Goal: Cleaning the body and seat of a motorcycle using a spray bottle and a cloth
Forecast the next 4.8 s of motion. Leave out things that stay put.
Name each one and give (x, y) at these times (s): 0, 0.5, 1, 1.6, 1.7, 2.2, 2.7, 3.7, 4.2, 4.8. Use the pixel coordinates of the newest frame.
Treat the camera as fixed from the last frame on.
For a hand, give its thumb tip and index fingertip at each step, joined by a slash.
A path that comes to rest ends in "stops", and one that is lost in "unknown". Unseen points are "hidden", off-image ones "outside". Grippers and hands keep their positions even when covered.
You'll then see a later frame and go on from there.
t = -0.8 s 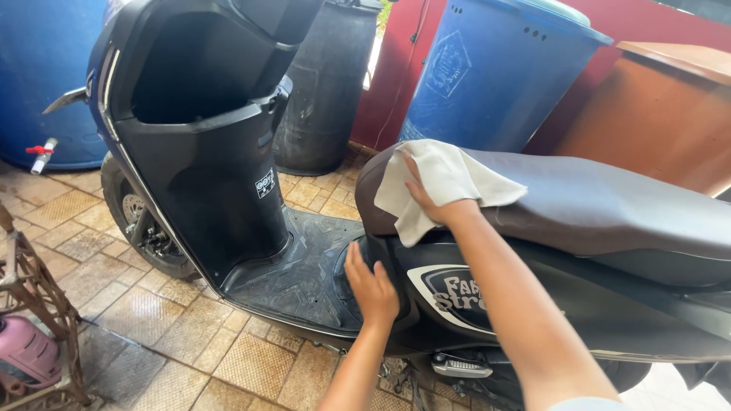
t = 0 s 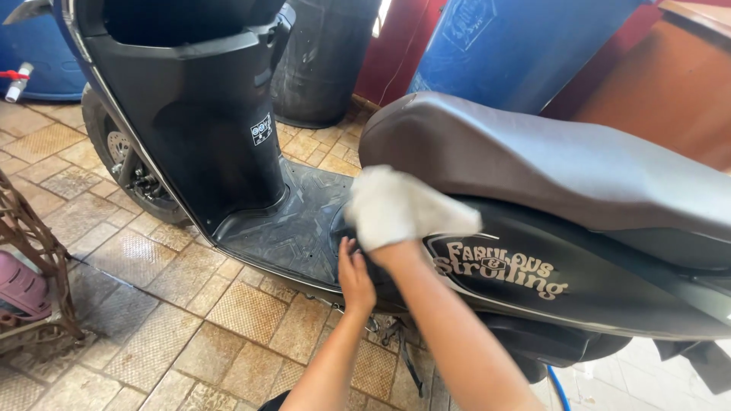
off-white cleaning cloth: (400, 208) (425, 204) (482, 244) (629, 276) (674, 294) outside (712, 303) outside (672, 308) (602, 310)
left hand: (360, 257)/(346, 236) (358, 257)/(351, 237) (395, 270)/(383, 239) (567, 280)/(567, 234) (607, 280)/(617, 236) (633, 277)/(654, 240) (635, 287)/(679, 255) outside (605, 300)/(600, 252) (557, 281)/(564, 279)
right hand: (369, 205)/(370, 192) (395, 224)/(398, 212) (471, 227)/(491, 210) (610, 270)/(636, 249) (653, 286)/(690, 272) outside (715, 293)/outside outside (634, 294)/(694, 284) (612, 324)/(616, 296)

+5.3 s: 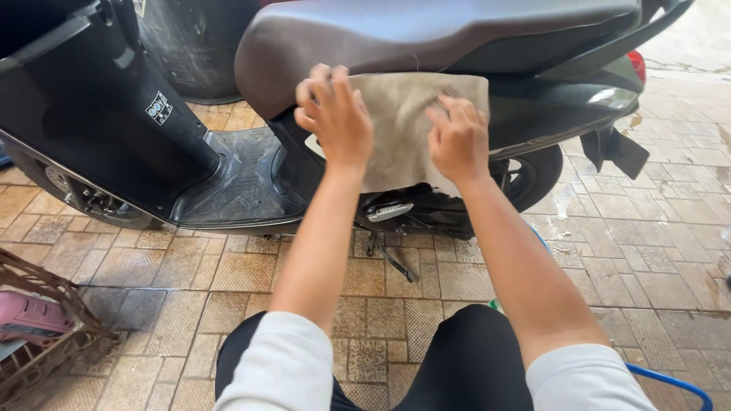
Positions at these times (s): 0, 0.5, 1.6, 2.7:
off-white cleaning cloth: (405, 128) (380, 153) (327, 167) (322, 194)
left hand: (361, 95)/(349, 76) (418, 147)/(401, 109) (329, 151)/(305, 138) (340, 185)/(311, 165)
right hand: (437, 125)/(430, 108) (430, 98)/(428, 70) (390, 94)/(387, 64) (342, 123)/(332, 97)

